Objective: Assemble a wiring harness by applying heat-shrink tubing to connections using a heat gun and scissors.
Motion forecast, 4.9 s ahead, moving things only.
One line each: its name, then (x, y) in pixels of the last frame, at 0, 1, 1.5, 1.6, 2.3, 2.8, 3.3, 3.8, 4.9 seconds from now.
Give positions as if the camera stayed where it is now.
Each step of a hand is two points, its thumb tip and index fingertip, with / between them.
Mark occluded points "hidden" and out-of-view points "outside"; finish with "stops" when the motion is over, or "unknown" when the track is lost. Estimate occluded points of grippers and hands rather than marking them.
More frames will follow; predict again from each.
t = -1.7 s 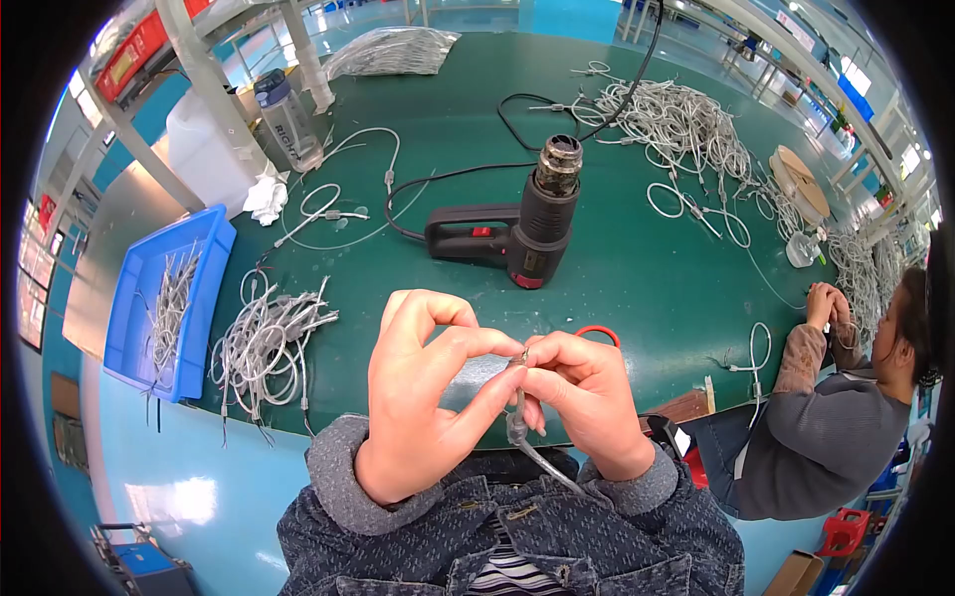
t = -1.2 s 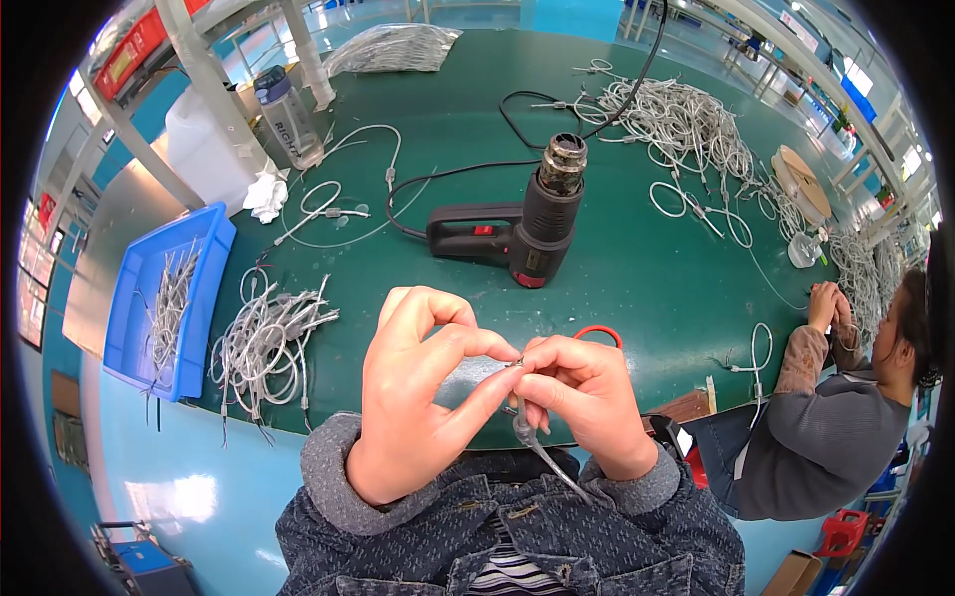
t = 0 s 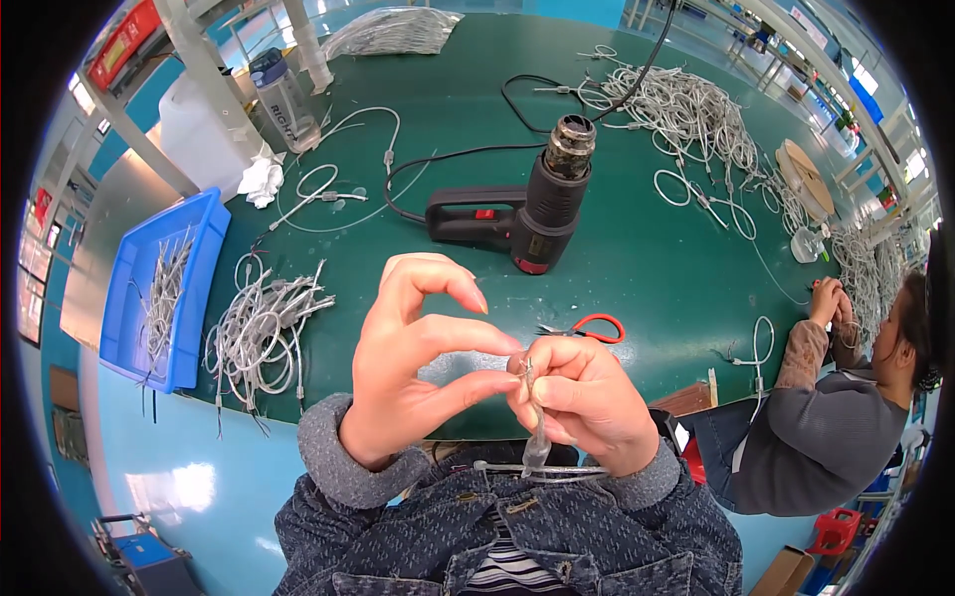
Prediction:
grey cable with clear connector: (537, 447) (538, 450) (530, 442) (529, 439) (524, 432) (519, 426) (523, 418) (504, 416) (384, 425)
left hand: (519, 399)/(492, 352) (498, 373)/(506, 338) (497, 378)/(494, 347) (499, 378)/(492, 351) (515, 385)/(497, 365) (502, 377)/(487, 367) (497, 366)/(508, 353) (492, 376)/(491, 364) (378, 387)/(386, 372)
right hand: (533, 384)/(522, 395) (530, 366)/(507, 386) (521, 370)/(506, 386) (523, 372)/(507, 387) (521, 377)/(512, 380) (525, 374)/(513, 374) (527, 372)/(516, 368) (511, 359)/(501, 365) (517, 310)/(520, 303)

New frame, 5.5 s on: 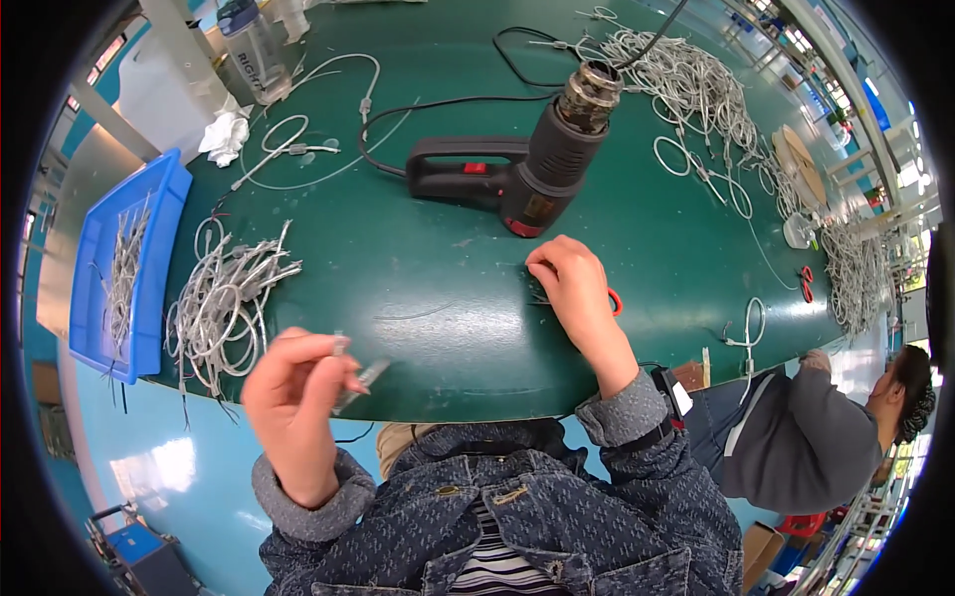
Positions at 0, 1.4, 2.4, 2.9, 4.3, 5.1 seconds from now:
grey cable with clear connector: (355, 383) (378, 386) (378, 373) (378, 367) (401, 363) (403, 358)
red-handled scissors: (609, 302) (449, 293) (447, 354) (427, 369) (465, 341) (501, 327)
small clear heat-shrink tubing piece: hidden hidden (405, 316) (410, 320) (428, 306) (444, 303)
left hand: (331, 360)/(337, 345) (335, 338)/(356, 332) (397, 327)/(399, 315) (401, 329)/(399, 329) (419, 311)/(421, 304) (430, 290)/(425, 291)
right hand: (539, 266)/(539, 262) (448, 309)/(436, 286) (451, 355)/(447, 304) (436, 368)/(430, 316) (458, 341)/(466, 314) (515, 332)/(507, 301)

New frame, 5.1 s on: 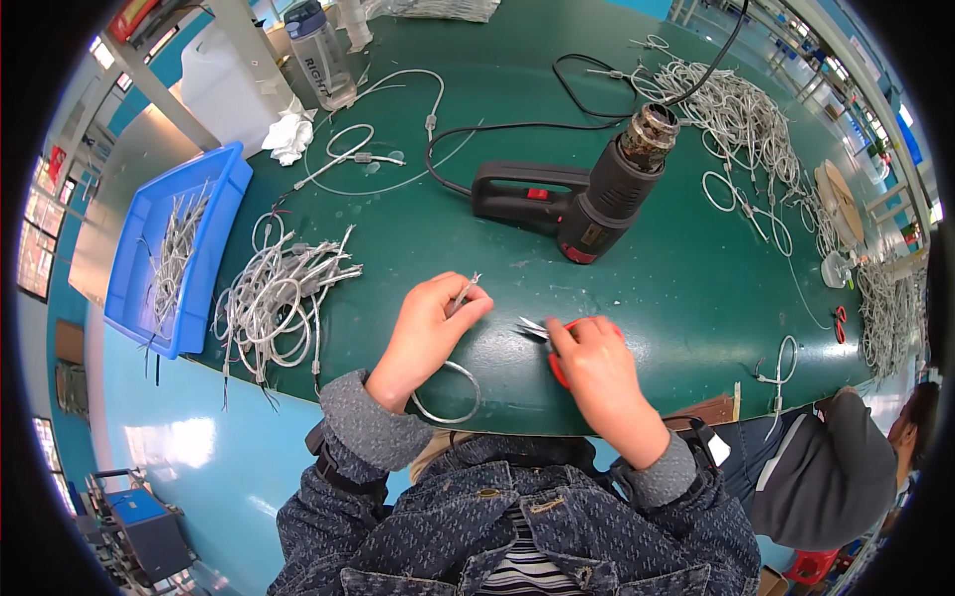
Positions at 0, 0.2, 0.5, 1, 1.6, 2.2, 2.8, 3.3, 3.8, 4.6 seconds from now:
grey cable with clear connector: (455, 367) (456, 380) (459, 393) (490, 367) (490, 354) (502, 353) (510, 355) (515, 353) (519, 353) (519, 343)
red-handled scissors: (555, 346) (625, 335) stops
small clear heat-shrink tubing piece: (501, 318) (506, 318) (513, 323) (526, 330) (545, 339) (545, 326) (537, 330) (540, 336) (540, 335) (534, 327)
left hand: (489, 305)/(482, 305) (495, 316)/(496, 325) (505, 319)/(508, 328) (482, 299)/(512, 293) (502, 346)/(511, 329) (504, 352)/(512, 341) (504, 357)/(509, 345) (513, 361)/(514, 355) (517, 365)/(518, 359) (514, 355)/(518, 340)
right hand: (562, 353)/(558, 322) (558, 344)/(552, 313) (515, 336)/(521, 315) (576, 310)/(574, 311) (556, 342)/(556, 335) (561, 328)/(554, 323) (547, 337)/(548, 326) (550, 340)/(559, 336) (545, 339)/(549, 333) (558, 328)/(540, 325)

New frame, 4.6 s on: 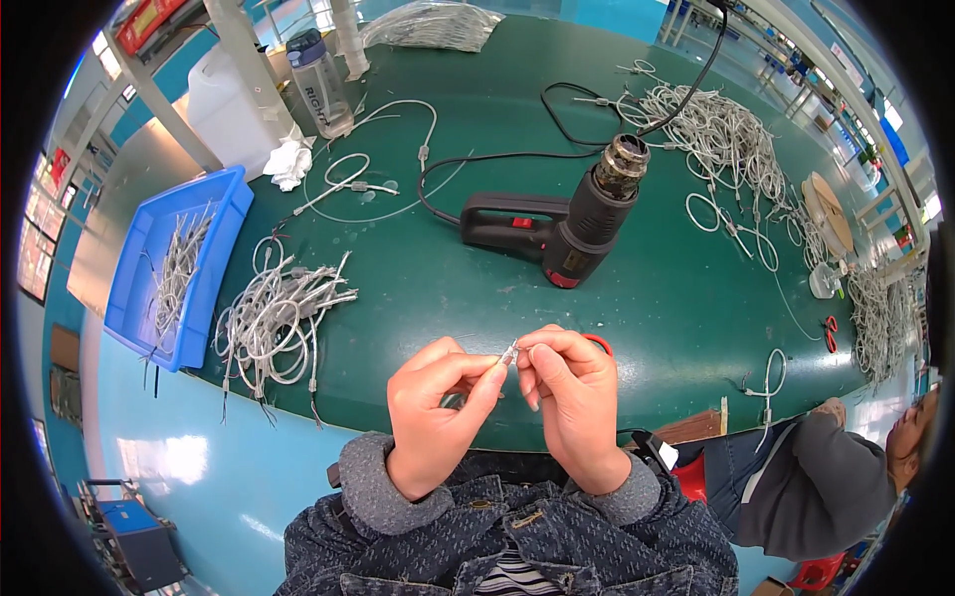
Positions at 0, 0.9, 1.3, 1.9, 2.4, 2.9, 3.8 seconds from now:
grey cable with clear connector: (501, 362) (505, 359) (507, 359) (504, 364) (507, 368) (496, 265) (503, 188)
small clear heat-shrink tubing piece: (515, 347) (515, 347) (517, 346) (516, 350) (521, 354) (518, 249) (605, 155)
right hand: (537, 348)/(520, 345) (537, 340)/(522, 358) (533, 344)/(519, 358) (527, 359)/(530, 350) (535, 361)/(535, 354) (591, 341)/(587, 328) (601, 375)/(601, 359)

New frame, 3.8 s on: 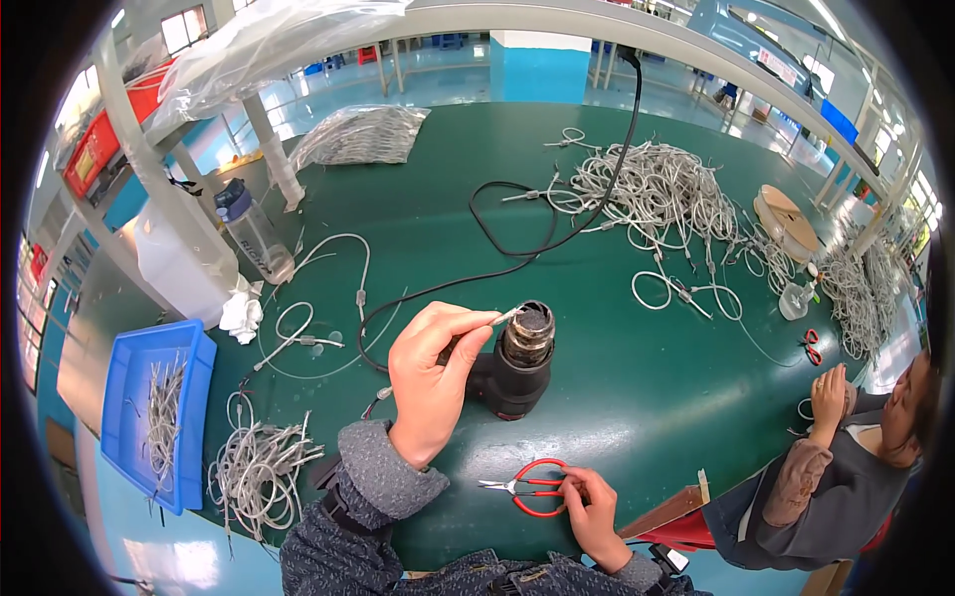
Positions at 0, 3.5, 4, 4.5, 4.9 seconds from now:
grey cable with clear connector: (418, 372) (401, 366) (403, 366) (450, 405) (413, 448)
small clear heat-shrink tubing piece: (515, 311) (516, 310) (517, 307) (465, 325) (432, 359)
left hand: (484, 332)/(489, 316) (482, 328)/(485, 314) (481, 327)/(484, 312) (438, 359)/(444, 341) (396, 400)/(409, 382)

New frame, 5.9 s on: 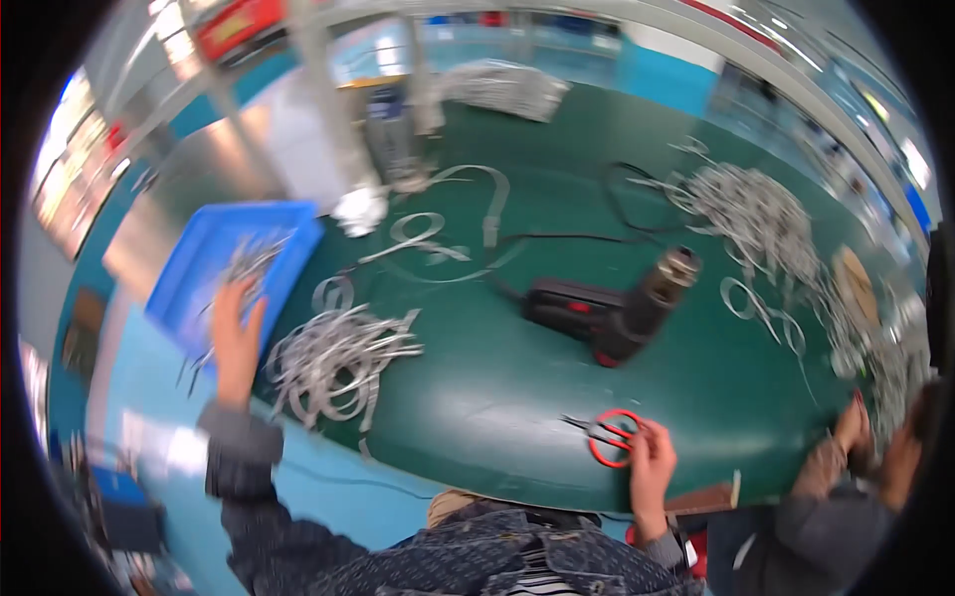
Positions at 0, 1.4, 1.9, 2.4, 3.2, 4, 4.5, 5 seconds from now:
looped grey cable: (837, 376) (837, 376) (837, 376) (837, 376) (837, 376) (837, 376) (793, 407) (856, 515)
bunch of grey cables: hidden (757, 233) (745, 260) (719, 346) stops
bunch of grey cables: hidden hidden hidden (730, 229) (711, 250) (716, 269) stops
left hand: (260, 307)/(253, 286) (462, 445)/(461, 428) (461, 439)/(458, 422) (462, 445)/(461, 429) (470, 441)/(470, 422) (461, 436)/(467, 419) (462, 434)/(467, 418) (473, 454)/(484, 442)
right hand: (638, 436)/(638, 423) (705, 242)/(721, 228) (693, 291)/(709, 275) (705, 235)/(721, 221) (712, 272)/(718, 271) (694, 430)/(709, 399) (747, 414)/(754, 390) (789, 474)/(799, 454)

